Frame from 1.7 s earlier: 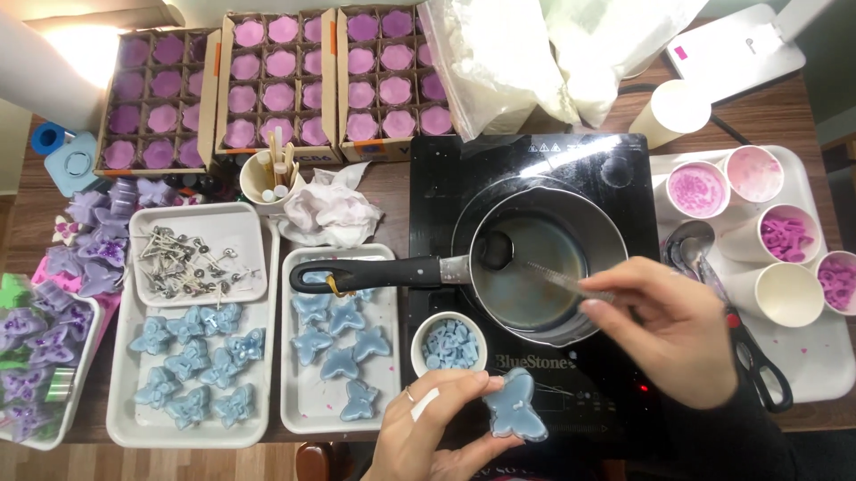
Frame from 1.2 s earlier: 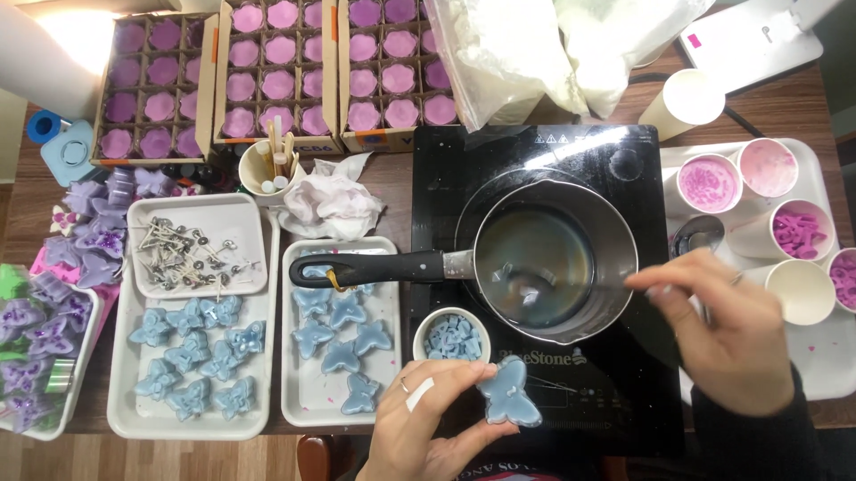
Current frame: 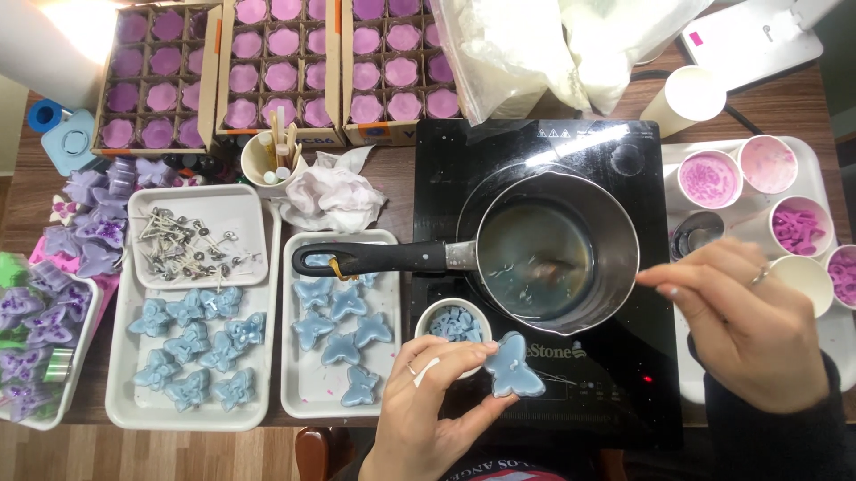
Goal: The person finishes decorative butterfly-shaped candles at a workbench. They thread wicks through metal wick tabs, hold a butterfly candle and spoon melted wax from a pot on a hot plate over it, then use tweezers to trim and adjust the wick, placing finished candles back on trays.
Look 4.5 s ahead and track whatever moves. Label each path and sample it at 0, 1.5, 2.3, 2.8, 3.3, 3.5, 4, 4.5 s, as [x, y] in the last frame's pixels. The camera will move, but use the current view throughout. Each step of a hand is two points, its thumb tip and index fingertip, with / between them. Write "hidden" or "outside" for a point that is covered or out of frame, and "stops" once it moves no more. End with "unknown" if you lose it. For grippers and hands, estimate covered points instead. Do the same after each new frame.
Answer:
blue butterfly candle: [512, 367] [529, 374] [524, 366] [519, 362] [516, 356] [518, 357] [513, 340] [503, 342]
metal spoon: [602, 274] [589, 274] [602, 229] [605, 251] [579, 292] [580, 285] [610, 257] [562, 297]
left hand: [513, 398]/[480, 354] [527, 399]/[500, 361] [524, 391]/[494, 354] [522, 388]/[484, 351] [518, 383]/[483, 345] [521, 385]/[484, 344] [517, 367]/[480, 327] [508, 372]/[469, 328]
right hand: [657, 289]/[646, 277] [592, 317]/[587, 305] [636, 231]/[626, 229] [688, 262]/[671, 251] [654, 289]/[636, 283] [675, 280]/[654, 280] [734, 263]/[701, 263] [615, 319]/[599, 294]

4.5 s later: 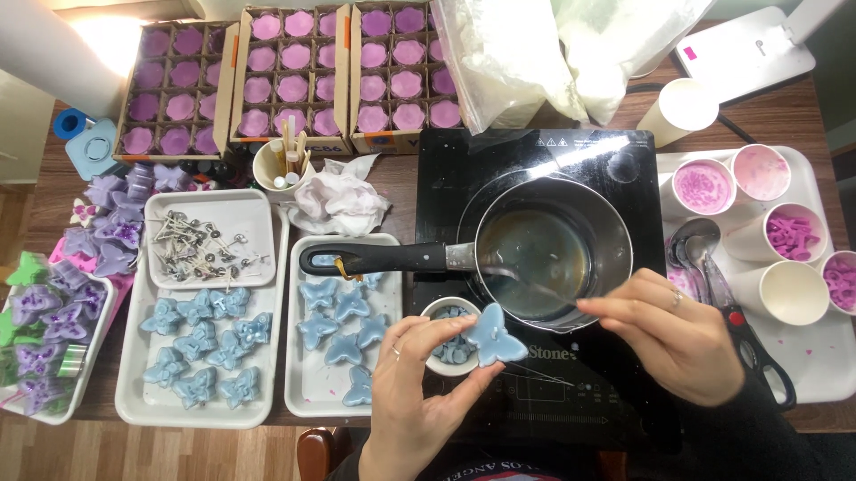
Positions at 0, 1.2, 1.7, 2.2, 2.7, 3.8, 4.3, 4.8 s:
metal spoon: [551, 294] [597, 264] [598, 278] [578, 265] [566, 307] [558, 305] [591, 295] [578, 266]
right hand: [604, 317]/[589, 293] [665, 246]/[648, 245] [650, 296]/[645, 283] [608, 315]/[600, 294] [603, 347]/[595, 322] [587, 338]/[586, 317] [609, 331]/[614, 324] [596, 303]/[591, 283]

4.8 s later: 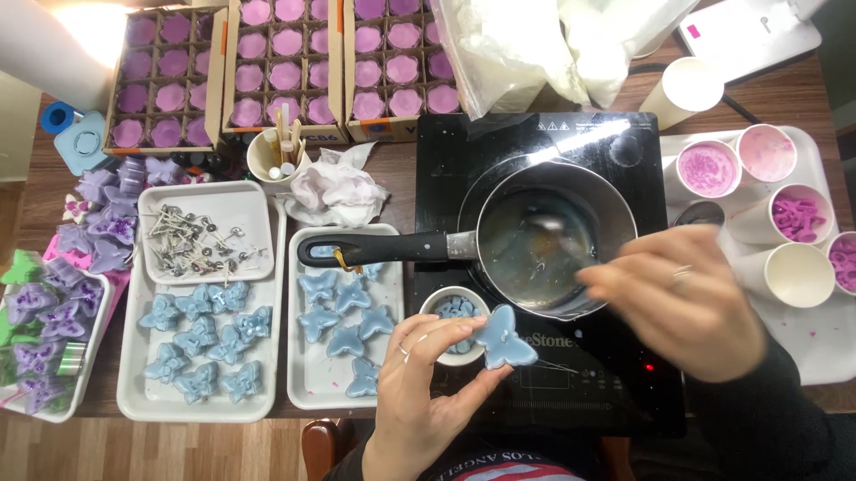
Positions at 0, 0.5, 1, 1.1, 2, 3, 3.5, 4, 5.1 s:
blue butterfly candle: [503, 339] [503, 339] [503, 338] [506, 340] [505, 342] [514, 365] [519, 382] [538, 419] [501, 432]
metal spoon: [578, 257] [560, 291] [590, 287] [579, 249] [572, 291] [558, 264] stops
left hand: [508, 369]/[467, 328] [507, 368]/[466, 328] [506, 369]/[466, 331] [507, 368]/[467, 331] [507, 372]/[469, 331] [515, 394]/[477, 355] [520, 409]/[482, 369] [536, 445]/[504, 406] [502, 454]/[461, 420]
right hand: [597, 293]/[591, 273] [590, 333]/[583, 309] [617, 312]/[614, 305] [599, 277]/[599, 263] [602, 294]/[600, 280] [680, 360]/[680, 346] [649, 404]/[650, 386] [609, 445]/[607, 425] outside

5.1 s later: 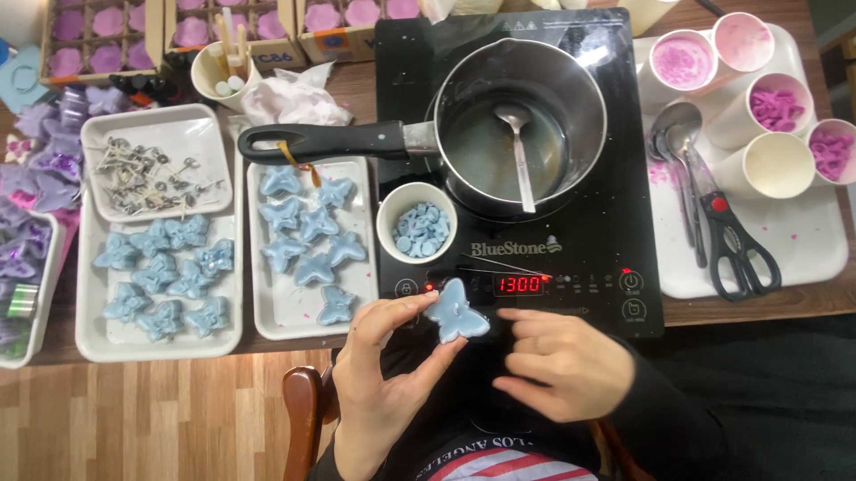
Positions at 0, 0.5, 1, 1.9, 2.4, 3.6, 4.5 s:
blue butterfly candle: [456, 313] [442, 313] [460, 310] [463, 252] [452, 237] [444, 233] [444, 234]
metal spoon: [520, 158] [520, 158] [520, 158] [518, 174] [524, 191] [556, 166] [571, 136]
left hand: [460, 338]/[412, 299] [449, 340]/[399, 300] [465, 336]/[418, 299] [470, 288]/[416, 243] [460, 269]/[405, 222] [451, 268]/[396, 222] [451, 268]/[396, 221]
right hand: [503, 385]/[530, 382] [471, 395]/[495, 385] [555, 286]/[563, 272] [549, 177]/[543, 161] [549, 195]/[540, 175] [575, 158]/[581, 158] [596, 118]/[592, 115]

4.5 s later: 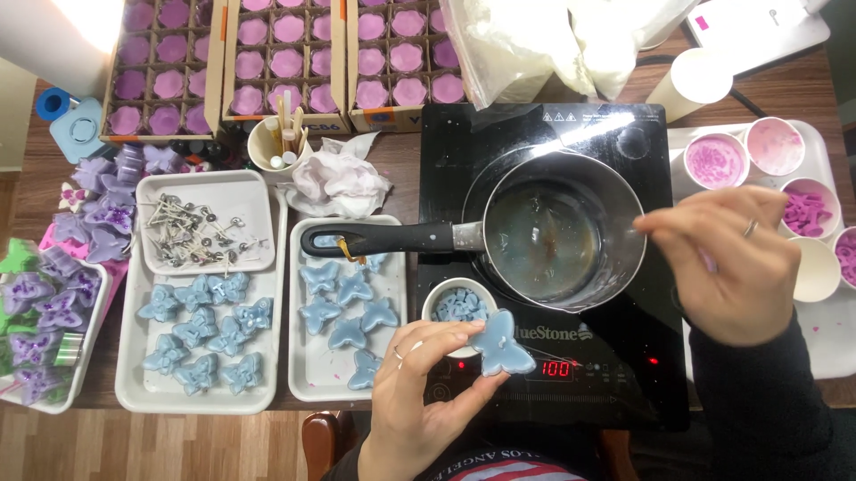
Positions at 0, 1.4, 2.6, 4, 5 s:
blue butterfly candle: [502, 345] [527, 290] [522, 279] [540, 286] [520, 288]
metal spoon: [613, 234] [656, 222] [651, 258] [690, 244] [603, 209]
left hand: [504, 372]/[461, 335] [530, 320]/[492, 272] [539, 310]/[494, 256] [547, 319]/[494, 267] [523, 316]/[472, 273]
right hand: [645, 237]/[641, 233] [797, 195]/[773, 213] [820, 231]/[779, 251] [815, 246]/[814, 256] [677, 214]/[661, 214]

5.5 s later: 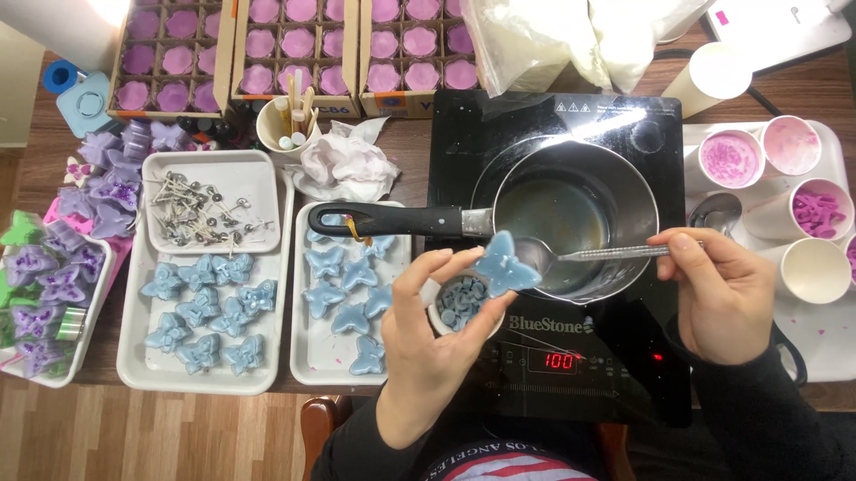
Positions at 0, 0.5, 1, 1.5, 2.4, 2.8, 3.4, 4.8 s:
blue butterfly candle: [504, 265] [509, 256] [523, 256] [535, 260] [532, 266] [531, 266] [533, 263] [525, 302]
metal spoon: [588, 254] [634, 221] [663, 211] [659, 231] [657, 272] [663, 262] [673, 211] [591, 233]
left hand: [509, 296]/[446, 252] [512, 285]/[460, 240] [525, 286]/[477, 238] [536, 288]/[493, 238] [539, 292]/[495, 240] [539, 295]/[494, 241] [537, 293]/[499, 245] [528, 335]/[478, 288]
right hand: [676, 243]/[655, 244] [742, 222]/[720, 226] [789, 211]/[764, 216] [808, 235]/[784, 250] [840, 298]/[795, 307] [834, 273]/[801, 287] [810, 231]/[786, 243] [673, 244]/[673, 235]

